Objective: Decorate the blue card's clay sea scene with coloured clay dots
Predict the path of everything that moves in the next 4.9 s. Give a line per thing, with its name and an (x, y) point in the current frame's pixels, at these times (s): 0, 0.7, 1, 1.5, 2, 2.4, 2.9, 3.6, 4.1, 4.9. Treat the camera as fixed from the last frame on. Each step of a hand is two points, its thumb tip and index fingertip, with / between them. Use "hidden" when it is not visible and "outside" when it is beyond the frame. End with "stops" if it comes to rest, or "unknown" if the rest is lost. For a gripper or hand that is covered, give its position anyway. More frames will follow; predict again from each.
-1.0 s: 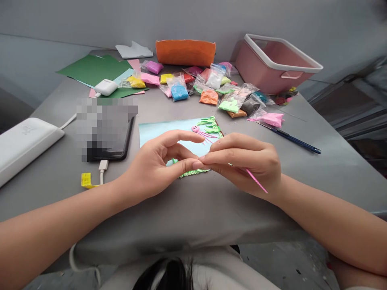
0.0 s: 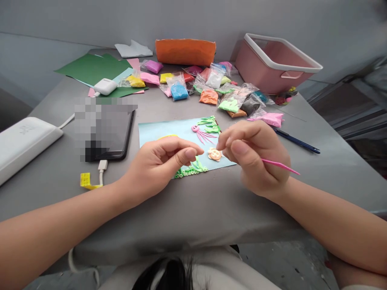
pink plastic sculpting tool: (266, 162) (253, 166) (254, 168) (256, 180) (268, 185) (256, 180) (252, 179) (256, 154) (235, 151) (226, 163)
small green clay lump: hidden hidden hidden (189, 156) (184, 151) (182, 150) (182, 150) (177, 143) hidden hidden
left hand: (200, 150)/(201, 158) (197, 143)/(191, 150) (205, 151)/(200, 165) (209, 165)/(211, 147) (205, 158)/(205, 147) (204, 155)/(203, 147) (204, 152)/(204, 147) (199, 141)/(198, 141) (169, 127)/(170, 151) (184, 148)/(183, 162)
right hand: (232, 144)/(228, 153) (212, 157)/(214, 160) (206, 162)/(215, 166) (206, 162)/(200, 165) (236, 169)/(210, 160) (220, 181)/(231, 181) (211, 179)/(225, 181) (231, 153)/(230, 162) (210, 163)/(216, 162) (215, 167)/(208, 174)

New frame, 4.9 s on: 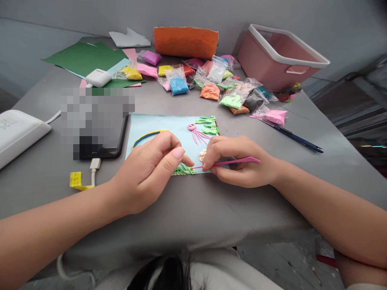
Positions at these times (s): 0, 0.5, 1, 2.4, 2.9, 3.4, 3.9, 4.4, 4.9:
pink plastic sculpting tool: (229, 162) (228, 164) (277, 150) (261, 158) (261, 168) (262, 178) (266, 191) (281, 178) (277, 181)
left hand: (184, 146)/(183, 161) (188, 151)/(184, 166) (187, 146)/(197, 153) (206, 160)/(206, 151) (205, 151)/(207, 143) (214, 166)/(205, 169) (219, 167)/(205, 176) (214, 163)/(202, 174) (208, 166)/(204, 175)
right hand: (217, 166)/(209, 174) (217, 167)/(211, 177) (244, 133)/(227, 142) (225, 142)/(217, 149) (213, 157)/(214, 164) (208, 164)/(205, 166) (211, 176)/(198, 169) (296, 175)/(242, 181) (263, 179)/(234, 187)

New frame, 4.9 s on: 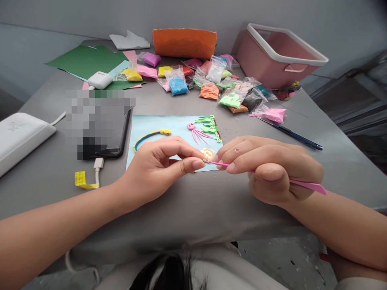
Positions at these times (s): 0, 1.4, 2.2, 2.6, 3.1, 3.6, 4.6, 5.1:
pink plastic sculpting tool: (269, 176) (256, 161) (239, 162) (237, 163) (235, 164) (265, 153) (256, 175) (261, 178)
left hand: (207, 163)/(203, 172) (201, 155)/(203, 160) (184, 134)/(191, 146) (191, 139)/(193, 149) (192, 142)/(191, 150) (201, 158)/(201, 146) (205, 162)/(201, 143) (204, 160)/(200, 154)
right hand: (256, 173)/(230, 182) (243, 151)/(221, 167) (208, 159)/(216, 173) (206, 162)/(217, 175) (205, 162)/(217, 175) (242, 134)/(219, 153) (211, 159)/(208, 166) (209, 162)/(214, 169)

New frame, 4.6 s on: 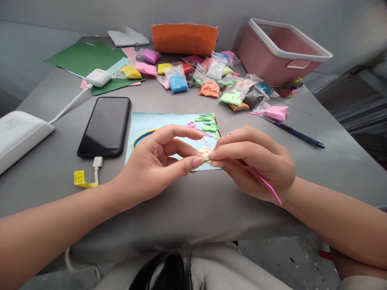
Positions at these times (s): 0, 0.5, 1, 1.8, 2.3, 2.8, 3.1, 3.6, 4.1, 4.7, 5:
pink plastic sculpting tool: (258, 175) (263, 178) (269, 176) (269, 177) (267, 173) (267, 179) (267, 192) (280, 164) (257, 170) stops
small green clay lump: (206, 160) (205, 159) hidden hidden hidden (174, 141) (167, 140) (164, 139) stops
left hand: (206, 161)/(201, 141) (205, 159)/(200, 153) (198, 150)/(209, 151) (213, 157)/(204, 165) (196, 131)/(194, 149) (215, 162)/(180, 152) (216, 160)/(172, 151) (214, 158)/(170, 150) (209, 151)/(168, 149) (205, 143)/(171, 150) (197, 138)/(174, 152)
right hand: (211, 158)/(209, 165) (209, 161)/(215, 168) (209, 164)/(215, 164) (224, 158)/(222, 164) (220, 155)/(218, 161) (204, 173)/(213, 170) (207, 165)/(202, 167) (333, 160)/(222, 159) (243, 171)/(235, 188) (242, 169)/(237, 186) (240, 171)/(233, 185)

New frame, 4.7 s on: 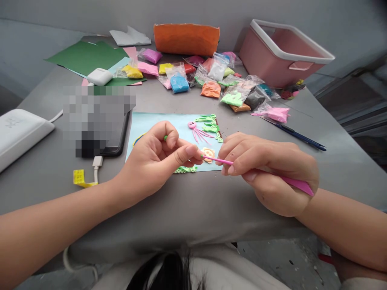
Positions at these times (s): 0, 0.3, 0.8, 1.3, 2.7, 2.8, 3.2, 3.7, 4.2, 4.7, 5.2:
pink plastic sculpting tool: (257, 171) (257, 172) (248, 171) (240, 171) (251, 170) (240, 170) (243, 164) (218, 115) (179, 108) (232, 111) (256, 80)
blue card with clay sea scene: (180, 139) (180, 139) (180, 139) (180, 139) (180, 139) (180, 139) (180, 139) (180, 139) (179, 150) (192, 136) (195, 139)
small green clay lump: (166, 138) (166, 138) (165, 139) (174, 146) (178, 150) (177, 149) hidden hidden hidden hidden hidden
left hand: (206, 144)/(171, 150) (198, 138)/(175, 152) (191, 145)/(173, 151) (188, 157)/(176, 157) (188, 162)/(181, 162) (186, 161)/(181, 161) (188, 161)/(181, 162) (186, 165)/(182, 166) (184, 162)/(175, 169) (172, 124)/(176, 133) (183, 125)/(177, 141)
right hand: (243, 171)/(238, 187) (241, 172)/(233, 186) (236, 171)/(237, 187) (228, 171)/(228, 186) (236, 171)/(239, 187) (230, 171)/(230, 186) (229, 164)/(225, 178) (199, 114)/(195, 114) (182, 123)/(177, 114) (219, 125)/(224, 116) (238, 75)/(235, 91)

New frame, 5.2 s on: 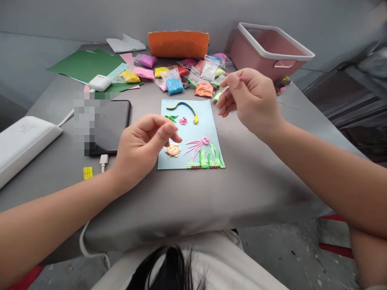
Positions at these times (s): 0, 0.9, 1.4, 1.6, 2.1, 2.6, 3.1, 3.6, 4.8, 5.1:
pink plastic sculpting tool: (239, 81) (233, 153) (235, 158) (234, 154) (236, 150) (238, 141) (238, 143) (236, 150) stops
small green clay lump: hidden hidden hidden hidden (196, 144) (187, 137) (177, 130) (169, 131) stops
left hand: (178, 121)/(174, 135) (203, 155)/(184, 143) (203, 150)/(187, 136) (200, 149)/(186, 136) (201, 148)/(190, 142) (196, 137)/(190, 139) (178, 114)/(171, 145) (202, 144)/(172, 143) stops
right hand: (225, 77)/(223, 90) (199, 151)/(193, 155) (201, 148)/(194, 157) (200, 146)/(196, 156) (198, 144)/(200, 149) (206, 137)/(207, 144) (203, 140)/(203, 143) (197, 152)/(199, 153) unknown

